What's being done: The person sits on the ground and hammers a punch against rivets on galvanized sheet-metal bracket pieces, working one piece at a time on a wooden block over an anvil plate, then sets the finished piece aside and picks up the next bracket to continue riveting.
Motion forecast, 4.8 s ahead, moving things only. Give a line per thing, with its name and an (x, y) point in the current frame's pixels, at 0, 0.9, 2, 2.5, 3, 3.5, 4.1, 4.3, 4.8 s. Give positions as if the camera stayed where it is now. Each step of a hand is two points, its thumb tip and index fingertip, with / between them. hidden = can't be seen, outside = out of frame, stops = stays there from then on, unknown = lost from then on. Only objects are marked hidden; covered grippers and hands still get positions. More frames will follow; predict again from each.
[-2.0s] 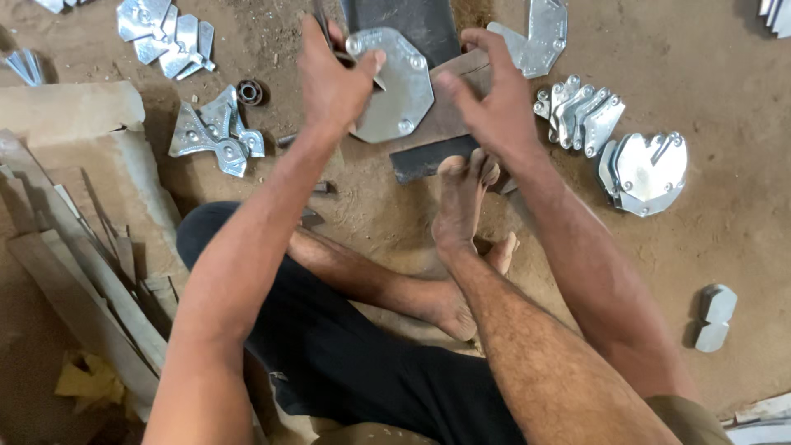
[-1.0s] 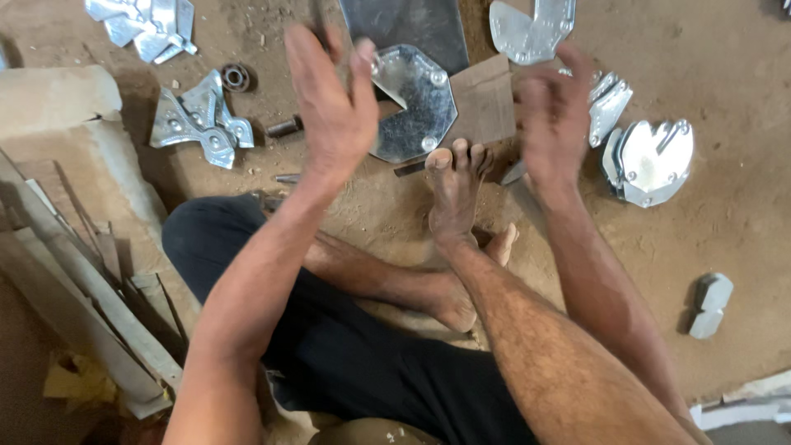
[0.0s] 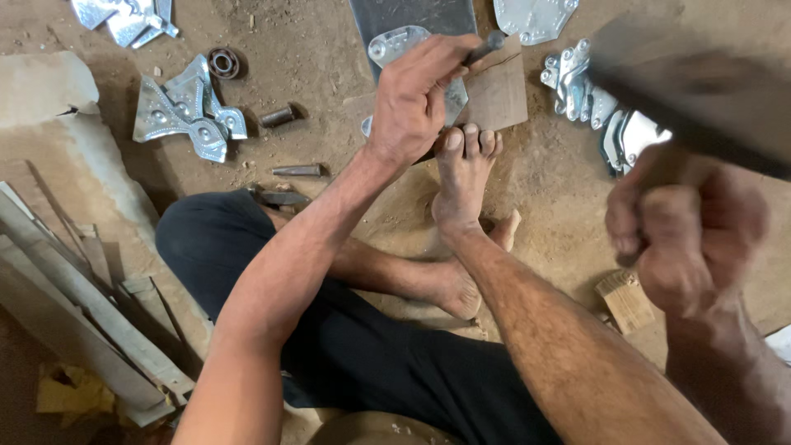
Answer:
notched octagonal galvanized bracket: (402, 47) (402, 47) (402, 47) (402, 47) (402, 47) (402, 47) (402, 47) (428, 104) (422, 99)
thin flat wooden board: (494, 94) (494, 94) (494, 94) (494, 94) (494, 94) (494, 94) (494, 94) (494, 94) (481, 69)
wooden-handled hammer: (698, 124) (595, 65) (659, 103) (623, 110) (764, 105) (684, 106) (575, 153) (521, 165) (526, 180)
steel rod punch: (480, 52) (484, 56) (492, 66) (444, 24) (471, 54) (480, 64) (421, 0) outside (374, 2)
left hand: (439, 73)/(475, 42) (451, 73)/(475, 47) (446, 85)/(482, 57) (443, 40)/(460, 18) (445, 64)/(472, 44) (449, 80)/(480, 58) (429, 5)/outside (434, 95)/(418, 22) (419, 78)/(367, 48)
right hand: (452, 164)/(448, 132) (451, 156)/(449, 138) (444, 160)/(449, 136) (611, 163)/(582, 197) (447, 149)/(445, 143) (471, 135)/(479, 138) (558, 177)/(562, 201) (538, 165)/(558, 149) (485, 29)/(482, 28)

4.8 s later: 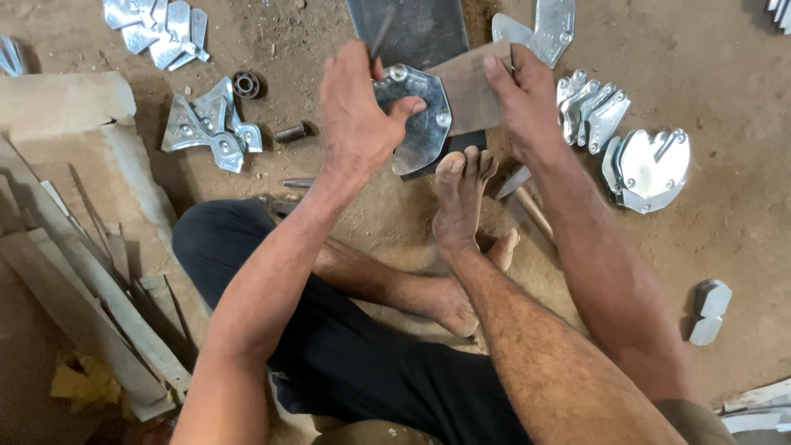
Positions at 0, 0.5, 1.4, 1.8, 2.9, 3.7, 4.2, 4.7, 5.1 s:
thin flat wooden board: (470, 93) (478, 109) stops
wooden-handled hammer: (525, 200) (523, 189) (669, 163) (596, 110) (578, 105) (635, 139) (596, 144) (703, 174) (673, 144)
steel rod punch: (382, 35) (381, 26) (474, 95) (478, 93) (482, 100) (484, 106) (475, 92) stops
left hand: (423, 102)/(374, 74) (417, 48)/(397, 29) (434, 104)/(474, 85) (432, 106)/(473, 84) (436, 109)/(469, 94) (442, 115)/(475, 101) (445, 101)/(474, 92) (448, 111)/(474, 97) (445, 110)/(472, 99)
right hand: (486, 59)/(484, 59) (521, 199)/(544, 181) (618, 201)/(599, 198) (582, 171)/(583, 197) (581, 159)/(577, 190) (592, 169)/(589, 206) (602, 196)/(577, 219) (632, 214)/(591, 213) (628, 189)/(591, 200)

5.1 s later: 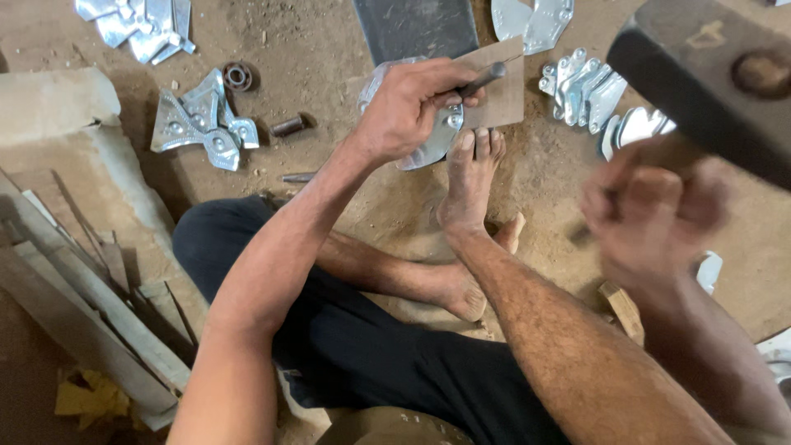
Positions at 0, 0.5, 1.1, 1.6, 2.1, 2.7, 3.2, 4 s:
notched octagonal galvanized bracket: (444, 127) (431, 117) (423, 85) (448, 102) stops
thin flat wooden board: (496, 96) (496, 96) (488, 83) (500, 99) stops
wooden-handled hammer: (698, 124) (539, 168) (529, 180) (535, 173) (554, 173) (612, 108) (675, 66) (752, 112)
steel rod punch: (481, 80) (420, 9) (357, 16) (366, 0) (451, 51) (449, 33) (454, 32) (462, 47)
left hand: (447, 95)/(476, 83) (430, 58)/(415, 14) (411, 80)/(364, 63) (384, 21)/outside (442, 72)/(466, 45) (439, 45)/(452, 22) (432, 51)/(457, 24) (434, 66)/(462, 40)
right hand: (645, 170)/(605, 182) (540, 179)/(557, 175) (459, 87)/(493, 26) (544, 135)/(565, 117) (559, 205)/(568, 200) (600, 133)/(599, 134) (626, 81)/(625, 107) (657, 136)/(628, 126)

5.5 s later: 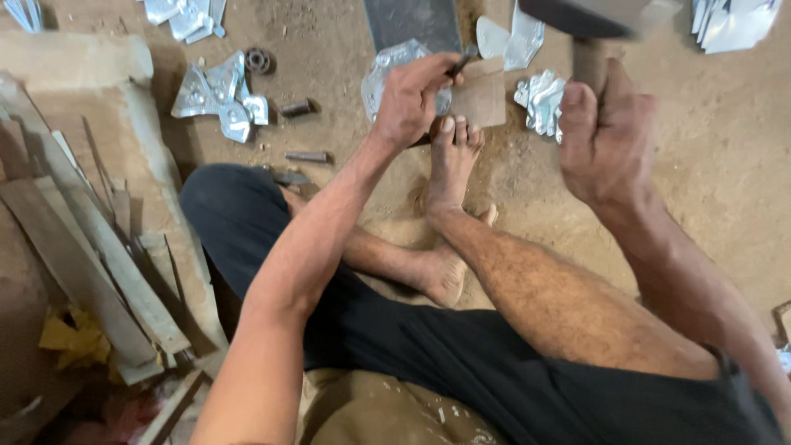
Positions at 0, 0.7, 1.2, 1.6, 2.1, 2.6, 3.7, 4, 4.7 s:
notched octagonal galvanized bracket: (383, 74) (383, 74) (383, 74) (383, 74) (383, 74) (428, 86) (386, 77) stops
wooden-handled hammer: (590, 47) (584, 52) (594, 65) (649, 52) (523, 67) (564, 176) (556, 75) (529, 75) (529, 82)
steel rod punch: (460, 66) (467, 71) (451, 58) (459, 61) (457, 68) (415, 22) (464, 71) (461, 73) (460, 80)
left hand: (437, 75)/(457, 56) (441, 83)/(460, 69) (434, 70)/(448, 55) (438, 76)/(457, 66) (437, 78)/(456, 66) (435, 100)/(407, 33) (436, 80)/(459, 67) (442, 79)/(461, 65) (440, 86)/(461, 71)
right hand: (563, 81)/(568, 104) (560, 96)/(568, 115) (583, 114)/(569, 149) (602, 91)/(587, 111) (546, 117)/(556, 129) (557, 201)/(545, 226) (552, 117)/(554, 151) (542, 116)/(548, 149) (540, 123)/(559, 158)

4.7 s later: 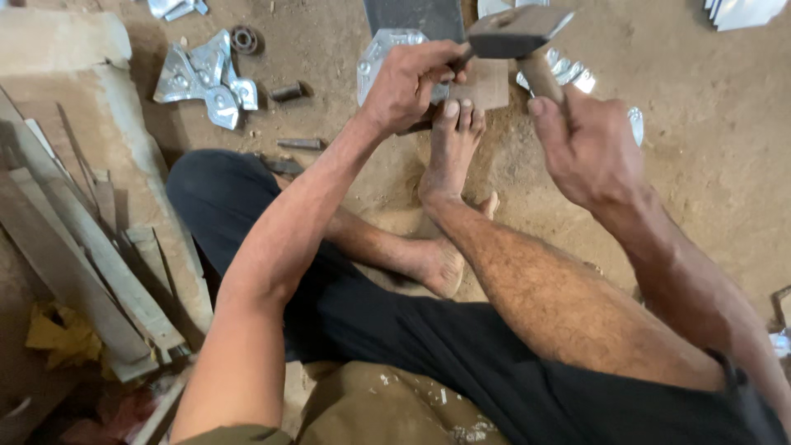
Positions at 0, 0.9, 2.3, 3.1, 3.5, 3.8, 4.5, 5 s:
wooden-handled hammer: (534, 62) (577, 76) (596, 110) (556, 154) (545, 121) (598, 79) (535, 64) (570, 92)
steel rod punch: (461, 61) (471, 70) (424, 11) outside (458, 49) (462, 67) (459, 69) (433, 20)
left hand: (440, 67)/(462, 51) (438, 77)/(464, 69) (433, 13)/outside outside (446, 68)/(463, 57) (437, 76)/(464, 70) (426, 77)/(464, 63) (434, 38)/(447, 18)
right hand: (546, 107)/(565, 143) (551, 111)/(554, 138) (585, 145)/(566, 178) (551, 184)/(543, 210) (544, 157)/(540, 181) (583, 129)/(568, 153) (546, 118)/(553, 151) (566, 131)/(561, 160)

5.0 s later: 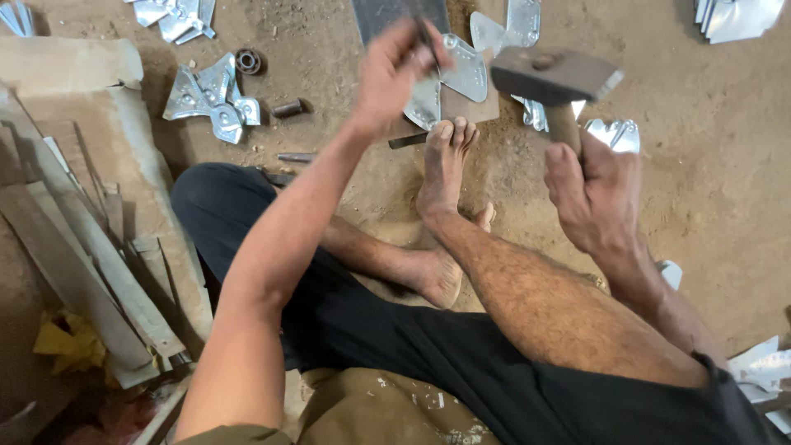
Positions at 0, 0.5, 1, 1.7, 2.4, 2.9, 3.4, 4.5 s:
notched octagonal galvanized bracket: (450, 69) (443, 101) (439, 108) (439, 108) (439, 108) (433, 118) stops
wooden-handled hammer: (559, 105) (582, 146) (543, 133) (601, 103) (572, 125) (583, 142) (549, 134) (555, 79)
steel rod punch: (426, 40) (430, 64) (453, 66) (455, 77) (398, 21) (451, 62) (427, 45) (437, 76)
left hand: (429, 56)/(440, 37) (426, 106)/(417, 73) (440, 75)/(455, 70) (431, 88)/(455, 77) (405, 33)/(408, 19) (408, 111)/(426, 82) (423, 69)/(436, 59) (413, 85)/(437, 70)
right hand: (555, 142)/(553, 171) (576, 177)/(565, 203) (541, 162)/(541, 192) (559, 135)/(563, 155) (568, 163)/(559, 193) (577, 176)/(564, 202) (546, 167)/(546, 196) (538, 125)/(542, 150)

